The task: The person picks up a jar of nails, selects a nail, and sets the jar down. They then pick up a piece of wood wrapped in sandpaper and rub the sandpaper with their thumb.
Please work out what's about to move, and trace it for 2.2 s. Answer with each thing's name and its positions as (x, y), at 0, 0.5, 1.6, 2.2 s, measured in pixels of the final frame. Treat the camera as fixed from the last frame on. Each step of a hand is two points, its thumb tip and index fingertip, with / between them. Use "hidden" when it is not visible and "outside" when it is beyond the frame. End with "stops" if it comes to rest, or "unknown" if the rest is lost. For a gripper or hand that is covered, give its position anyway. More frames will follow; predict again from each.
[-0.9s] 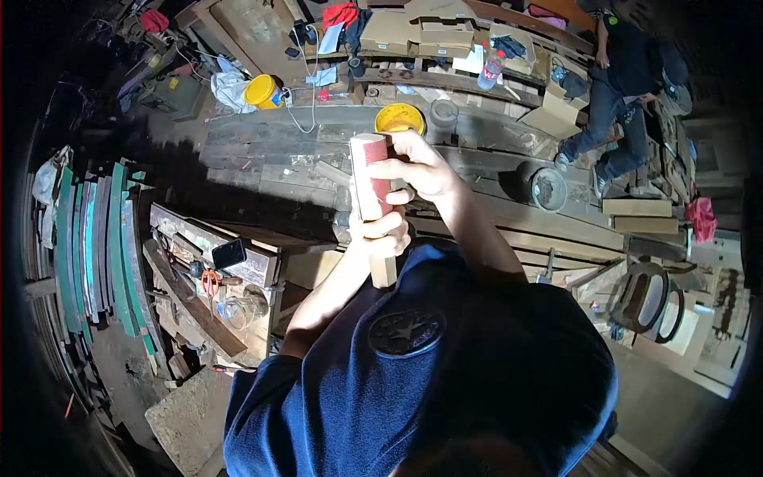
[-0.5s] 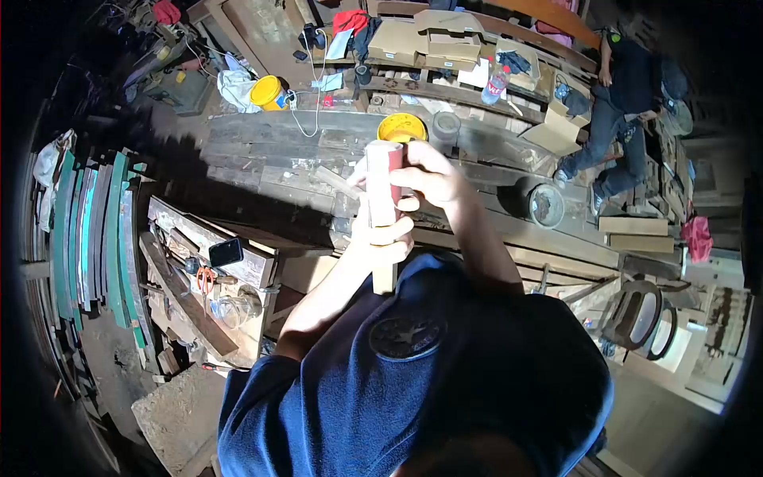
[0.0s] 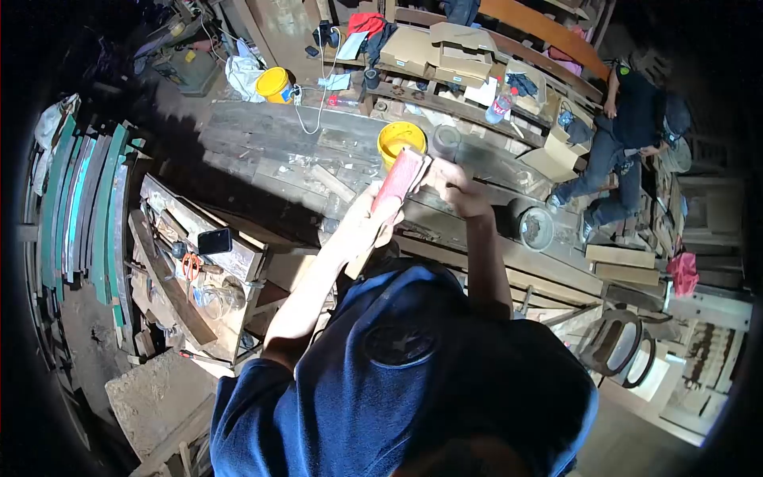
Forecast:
wood block wrapped in red sandpaper: (390, 203) (401, 208) (417, 214) (411, 207)
left hand: (395, 197)/(399, 194) (411, 208)/(402, 207) (413, 214)/(424, 206) (417, 208)/(416, 201)
right hand: (431, 189)/(419, 162) (421, 182)/(414, 181) (452, 202)/(444, 163) (442, 174)/(432, 157)

